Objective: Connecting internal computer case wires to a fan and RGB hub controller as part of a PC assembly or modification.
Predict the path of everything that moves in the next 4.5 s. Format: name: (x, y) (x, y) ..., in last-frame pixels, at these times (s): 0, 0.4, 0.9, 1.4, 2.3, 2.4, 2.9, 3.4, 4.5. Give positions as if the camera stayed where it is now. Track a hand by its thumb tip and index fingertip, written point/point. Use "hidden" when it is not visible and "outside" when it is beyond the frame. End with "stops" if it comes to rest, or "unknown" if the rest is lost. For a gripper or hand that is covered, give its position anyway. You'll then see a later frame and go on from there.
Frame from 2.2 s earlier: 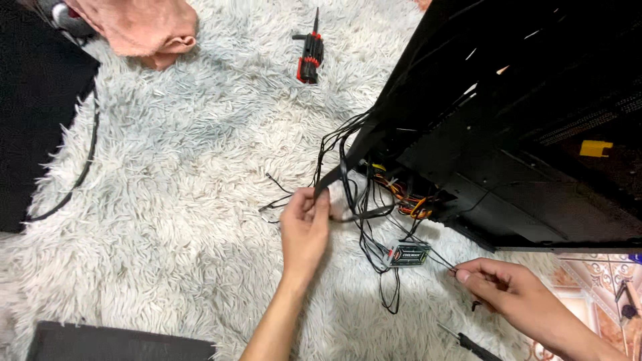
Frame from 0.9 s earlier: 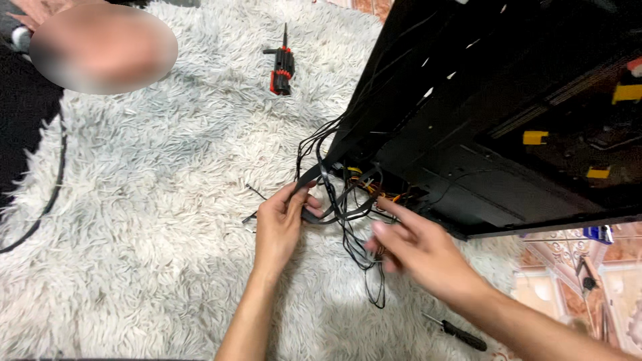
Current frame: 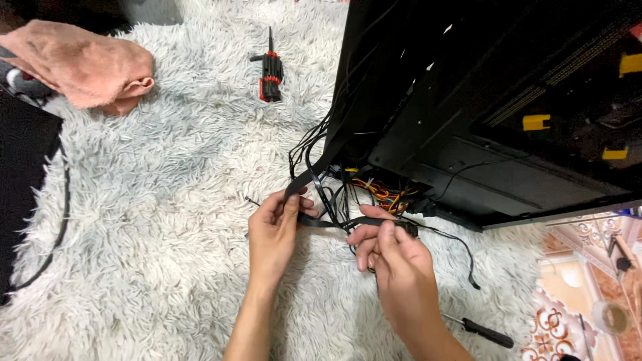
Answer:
flat black ribbon cable: (297, 206) (302, 211) (313, 220) (322, 224) (325, 223) stops
left hand: (296, 197)/(304, 192) (299, 200)/(300, 194) (297, 200)/(310, 193) (320, 220)/(326, 207) (345, 234)/(347, 222) (351, 231)/(354, 224) (352, 218)/(348, 221) (352, 226)/(349, 230) (359, 225)/(357, 223)
right hand: (384, 225)/(361, 213) (370, 211)/(348, 211) (388, 191)/(365, 198) (381, 185)/(370, 193) (356, 200)/(381, 182) (357, 198)/(384, 178) (390, 182)/(390, 174) (391, 174)/(368, 183) (397, 178)/(398, 170)

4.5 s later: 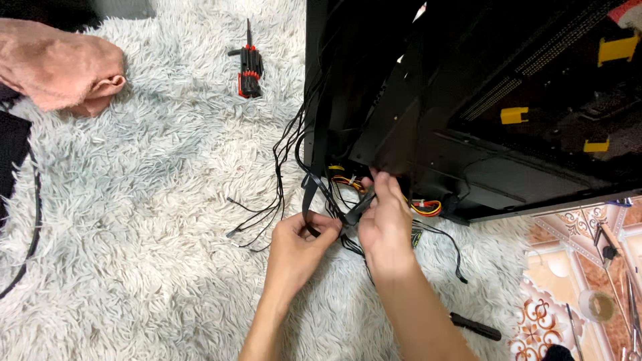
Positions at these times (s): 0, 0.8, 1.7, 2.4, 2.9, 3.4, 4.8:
flat black ribbon cable: (310, 221) (310, 217) (306, 215) (319, 215) (326, 212) (328, 211) (309, 219)
left hand: (341, 227)/(339, 225) (340, 221)/(336, 205) (326, 220)/(325, 204) (351, 212)/(348, 197) (359, 207)/(360, 194) (352, 202)/(350, 186) (339, 219)/(335, 203)
right hand: (382, 176)/(383, 167) (389, 171)/(400, 167) (379, 171)/(389, 159) (392, 167)/(398, 163) (390, 172)/(394, 184) (401, 178)/(405, 186) (392, 176)/(392, 179)

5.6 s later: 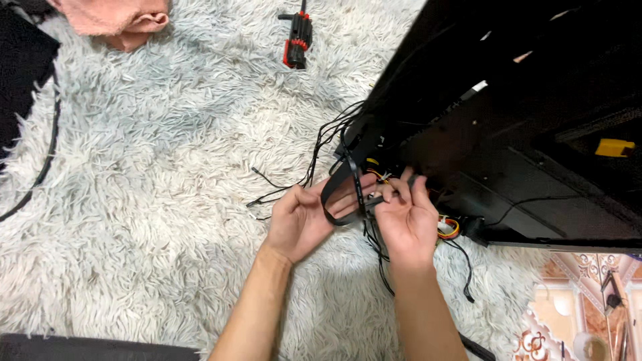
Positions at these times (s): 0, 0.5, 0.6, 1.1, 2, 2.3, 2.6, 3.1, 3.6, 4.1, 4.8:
flat black ribbon cable: (331, 213) (338, 209) (335, 204) (339, 187) (364, 177) (366, 168) (370, 153) (371, 152) (371, 155) hidden hidden
bundle of black fan wires: (371, 233) (371, 233) (371, 233) (371, 233) (371, 233) (371, 233) (371, 233) (371, 233) (393, 208) (390, 195) hidden
left hand: (315, 196)/(359, 167) (374, 225)/(368, 194) (366, 210)/(367, 195) (363, 191)/(368, 185) (395, 191)/(384, 168) (378, 189)/(371, 168) (383, 160)/(375, 153) (374, 147)/(347, 125) (350, 159)/(349, 134) (376, 139)/(365, 138) (373, 154)/(367, 140)
right hand: (423, 175)/(421, 175) (415, 173)/(426, 165) (415, 170)/(428, 163) (416, 168)/(429, 165) (412, 172)/(414, 172) (413, 176)/(422, 170) (402, 167)/(403, 168) (403, 170)/(410, 170) (420, 177)/(432, 170) (383, 183)/(385, 166) (368, 161)/(366, 161)

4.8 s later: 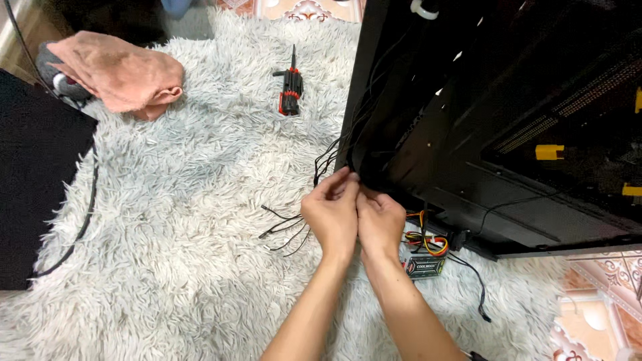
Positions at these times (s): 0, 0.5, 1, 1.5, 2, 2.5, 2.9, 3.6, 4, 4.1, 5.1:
flat black ribbon cable: hidden hidden hidden hidden hidden hidden hidden (353, 192) (349, 196) (350, 198) (334, 186)
bundle of black fan wires: hidden hidden hidden hidden (344, 209) (339, 225) (344, 238) (361, 235) (346, 216) (346, 221) (357, 226)
left hand: (356, 179)/(349, 168) (346, 177)/(343, 169) (354, 181)/(355, 173) (347, 170)/(356, 161) (334, 163)/(333, 161) (357, 232)/(350, 209) (350, 214)/(356, 214) (348, 198)/(355, 194) (351, 183)/(352, 185) (348, 185)/(346, 183) (343, 198)/(353, 188)
right hand: (355, 186)/(354, 187) (343, 172)/(340, 177) (349, 183)/(349, 180) (336, 187)/(336, 180) (352, 165)/(341, 181) (351, 177)/(342, 169) (349, 196)/(347, 189) (367, 274)/(361, 265) (360, 216)/(376, 202) (361, 213)/(377, 203) (353, 240)/(365, 212)

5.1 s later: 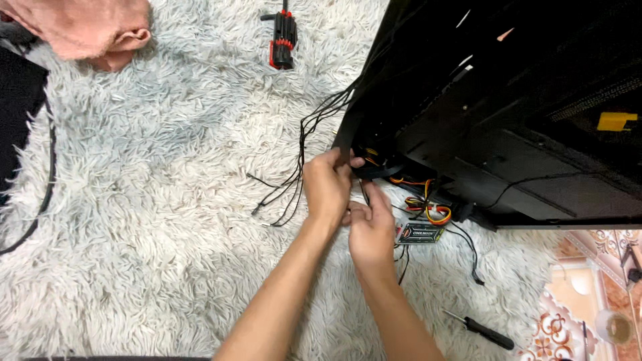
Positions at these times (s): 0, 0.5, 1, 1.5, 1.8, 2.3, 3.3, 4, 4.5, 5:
flat black ribbon cable: (349, 155) (364, 166) (364, 166) (364, 166) (372, 172) (395, 149) (393, 142) stops
bundle of black fan wires: (365, 198) (355, 195) (359, 213) (358, 213) (368, 205) (378, 238) (367, 226) (376, 232) stops
left hand: (346, 166)/(358, 156) (353, 194)/(345, 167) (352, 180)/(357, 174) (339, 172)/(344, 171) (372, 165)/(367, 162) (386, 172)/(344, 154) (345, 163)/(341, 154) (377, 161)/(350, 152) (380, 156)/(365, 152) (372, 148)/(378, 155)
right hand: (356, 211)/(369, 181) (350, 208)/(357, 191) (372, 206)/(367, 204) (396, 203)/(386, 200) (372, 216)/(370, 224) (403, 190)/(399, 172) (408, 175)/(409, 169) (394, 178)/(418, 168) (391, 179)/(419, 166) (390, 178)/(412, 162)

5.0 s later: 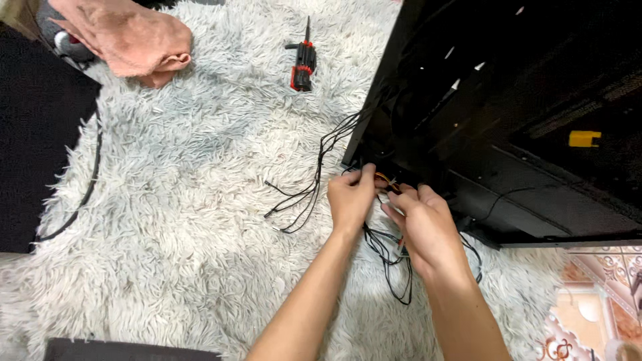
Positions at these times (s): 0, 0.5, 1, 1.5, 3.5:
black computer case: (507, 122) (507, 122) (507, 122) (507, 122) (634, 32)
bundle of black fan wires: (379, 243) (376, 241) (365, 239) (362, 249) (401, 189)
left hand: (376, 164)/(382, 172) (370, 164)/(375, 179) (366, 169)/(358, 173) (350, 172)/(335, 169) (381, 116)/(391, 88)
right hand: (387, 188)/(411, 177) (386, 193)/(410, 186) (376, 193)/(374, 176) (377, 186)/(383, 166) outside

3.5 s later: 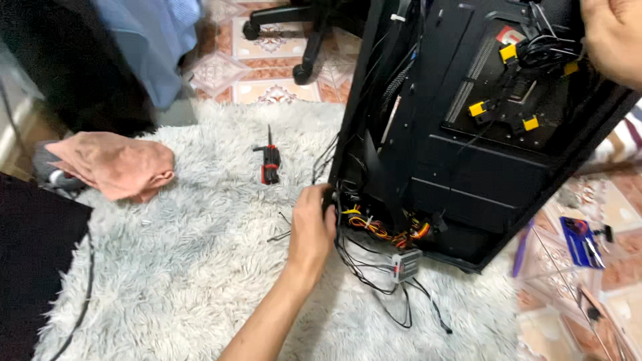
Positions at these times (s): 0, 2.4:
black computer case: (476, 130) (480, 114)
bundle of black fan wires: (353, 263) (380, 269)
left hand: (327, 209)/(330, 187) (364, 208)/(362, 214)
right hand: outside/(584, 12) outside

